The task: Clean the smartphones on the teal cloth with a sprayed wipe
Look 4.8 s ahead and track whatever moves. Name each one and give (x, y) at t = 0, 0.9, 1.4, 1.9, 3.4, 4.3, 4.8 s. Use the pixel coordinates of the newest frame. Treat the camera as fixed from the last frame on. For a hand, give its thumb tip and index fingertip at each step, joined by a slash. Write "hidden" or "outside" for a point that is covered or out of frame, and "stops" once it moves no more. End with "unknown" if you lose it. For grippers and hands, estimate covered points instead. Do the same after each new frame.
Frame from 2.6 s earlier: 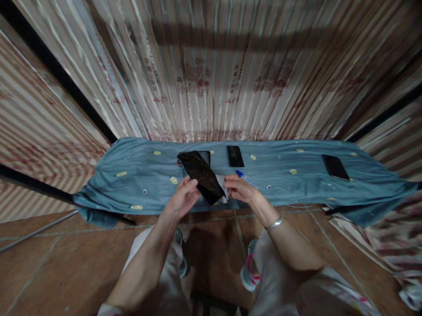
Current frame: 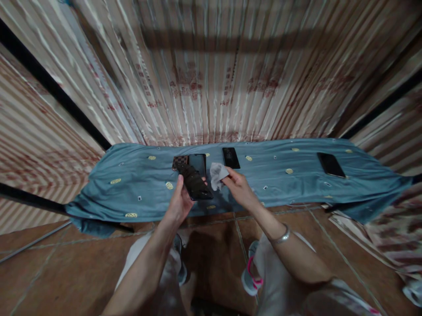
black smartphone with teal edges: (195, 181) (206, 200) (194, 181) (206, 190) (211, 196) (199, 184) (193, 179)
white cleaning wipe: (218, 175) (202, 172) (186, 203) (199, 181) (220, 171) (213, 187) (209, 199)
left hand: (183, 173)/(198, 174) (198, 184)/(210, 182) (184, 179)/(202, 183) (199, 184)/(209, 179) (208, 189)/(220, 191) (191, 180)/(199, 182) (179, 172)/(199, 174)
right hand: (218, 177)/(212, 171) (205, 186)/(199, 167) (191, 225)/(183, 197) (201, 202)/(197, 176) (222, 174)/(214, 168) (208, 183)/(212, 193) (204, 192)/(203, 196)

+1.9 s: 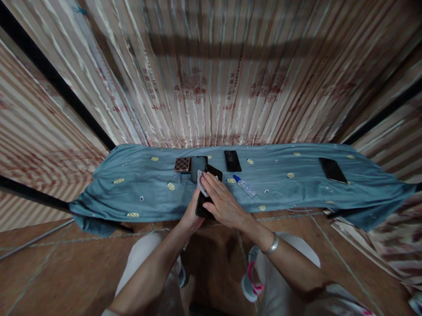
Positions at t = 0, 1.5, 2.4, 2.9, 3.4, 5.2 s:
black smartphone with teal edges: (208, 191) (213, 198) (201, 186) (195, 180) (199, 181) (195, 184)
white cleaning wipe: (201, 183) (221, 173) (214, 189) (210, 201) (220, 195) (212, 197)
left hand: (201, 185)/(210, 180) (209, 190)/(222, 192) (194, 182)/(200, 184) (182, 173)/(202, 175) (188, 175)/(193, 170) (208, 192)/(192, 171)
right hand: (203, 203)/(199, 178) (224, 176)/(216, 170) (210, 184)/(213, 195) (205, 193)/(205, 198) (213, 188)/(215, 193) (210, 192)/(206, 193)

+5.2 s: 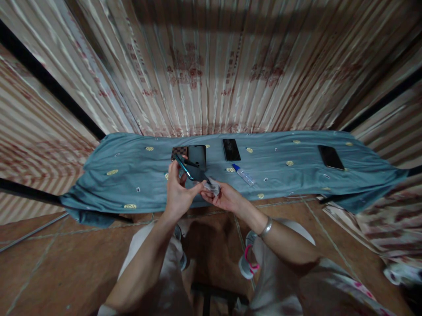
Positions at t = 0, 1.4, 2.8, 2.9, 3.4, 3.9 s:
black smartphone with teal edges: (193, 174) (201, 175) (202, 172) (203, 175) (211, 189) (218, 196)
white cleaning wipe: (211, 187) (220, 184) (210, 180) (210, 179) (212, 169) (213, 165)
left hand: (208, 181)/(189, 160) (190, 170)/(190, 166) (204, 171)/(206, 177) (202, 169)/(208, 175) (205, 175)/(213, 173) (216, 179)/(221, 182)
right hand: (208, 182)/(205, 182) (214, 175)/(217, 180) (210, 187)/(204, 187) (212, 185)/(204, 183) (219, 179)/(208, 168) (222, 177)/(209, 165)

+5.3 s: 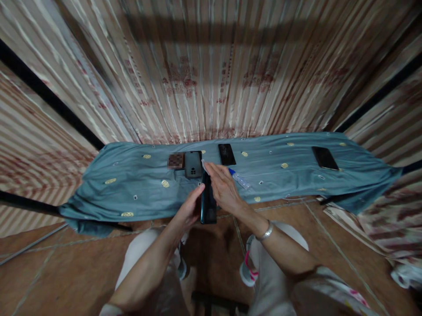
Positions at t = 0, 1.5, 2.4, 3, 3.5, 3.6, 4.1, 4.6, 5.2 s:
black smartphone with teal edges: (208, 198) (206, 222) (176, 243) (185, 258) (200, 228) (202, 220) (204, 201) (201, 207) (186, 186)
white cleaning wipe: (204, 165) (194, 181) (178, 194) (173, 208) (192, 191) (193, 186) (198, 176) (199, 180) (190, 198)
left hand: (206, 184)/(213, 186) (204, 199)/(210, 202) (173, 230)/(182, 232) (178, 233)/(190, 232) (201, 213)/(206, 205) (204, 208)/(207, 199) (206, 195)/(206, 190) (200, 194)/(204, 199) (188, 185)/(193, 188)
right hand: (215, 178)/(203, 163) (209, 192)/(191, 176) (180, 212)/(175, 191) (182, 231)/(173, 206) (202, 204)/(189, 187) (203, 196)/(192, 180) (206, 180)/(197, 173) (203, 193)/(197, 177) (198, 208)/(186, 195)

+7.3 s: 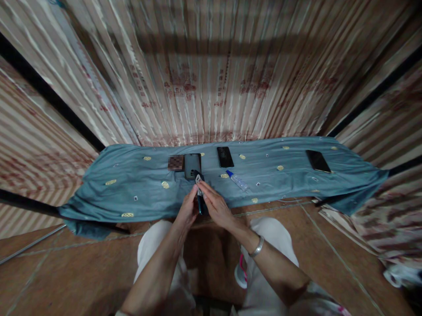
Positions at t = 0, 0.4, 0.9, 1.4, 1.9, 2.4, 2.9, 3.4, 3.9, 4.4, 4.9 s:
black smartphone with teal edges: (199, 197) (205, 203) (202, 198) (194, 193) (200, 197) (193, 193) (198, 203) (205, 206) (205, 201) (201, 199) (197, 194)
white cleaning wipe: (198, 182) (201, 176) (203, 176) (197, 183) (200, 178) (197, 187) (198, 181) (203, 177) (207, 179) (206, 182) (202, 190)
left hand: (198, 185)/(203, 187) (206, 191)/(208, 189) (199, 189)/(204, 189) (187, 185)/(196, 183) (197, 189)/(203, 187) (188, 185)/(197, 184) (195, 187)/(201, 185) (206, 192)/(203, 188) (205, 193)/(203, 188) (197, 189)/(202, 190) (192, 187)/(199, 188)
right hand: (204, 196)/(196, 183) (204, 186)/(200, 172) (205, 180)/(202, 171) (200, 191)/(194, 183) (200, 191)/(197, 176) (197, 201)/(194, 185) (201, 195)/(194, 183) (206, 189)/(199, 177) (209, 179)/(202, 174) (209, 179)/(200, 180) (203, 187)/(195, 196)

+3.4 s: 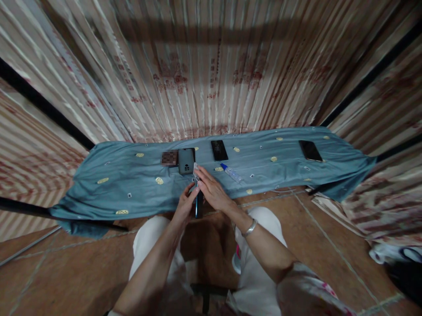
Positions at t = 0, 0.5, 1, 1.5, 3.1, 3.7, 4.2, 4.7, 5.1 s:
black smartphone with teal edges: (198, 199) (198, 194) (195, 193) (190, 189) (185, 186) (203, 199) (190, 189) (184, 185) (198, 192)
white cleaning wipe: (195, 170) (200, 173) (199, 176) (195, 184) (199, 194) (193, 176) (192, 182) (193, 189) (194, 180)
left hand: (199, 186)/(197, 182) (198, 187)/(196, 182) (190, 183)/(195, 183) (185, 181)/(192, 182) (183, 180)/(178, 180) (200, 188)/(201, 184) (186, 181)/(189, 180) (180, 178)/(182, 178) (194, 182)/(193, 180)
right hand: (198, 182)/(192, 171) (202, 172)/(195, 168) (201, 173)/(193, 174) (196, 181)/(189, 190) (199, 192)/(194, 197) (201, 182)/(190, 177) (197, 186)/(187, 184) (203, 190)/(189, 190) (202, 181)/(189, 179)

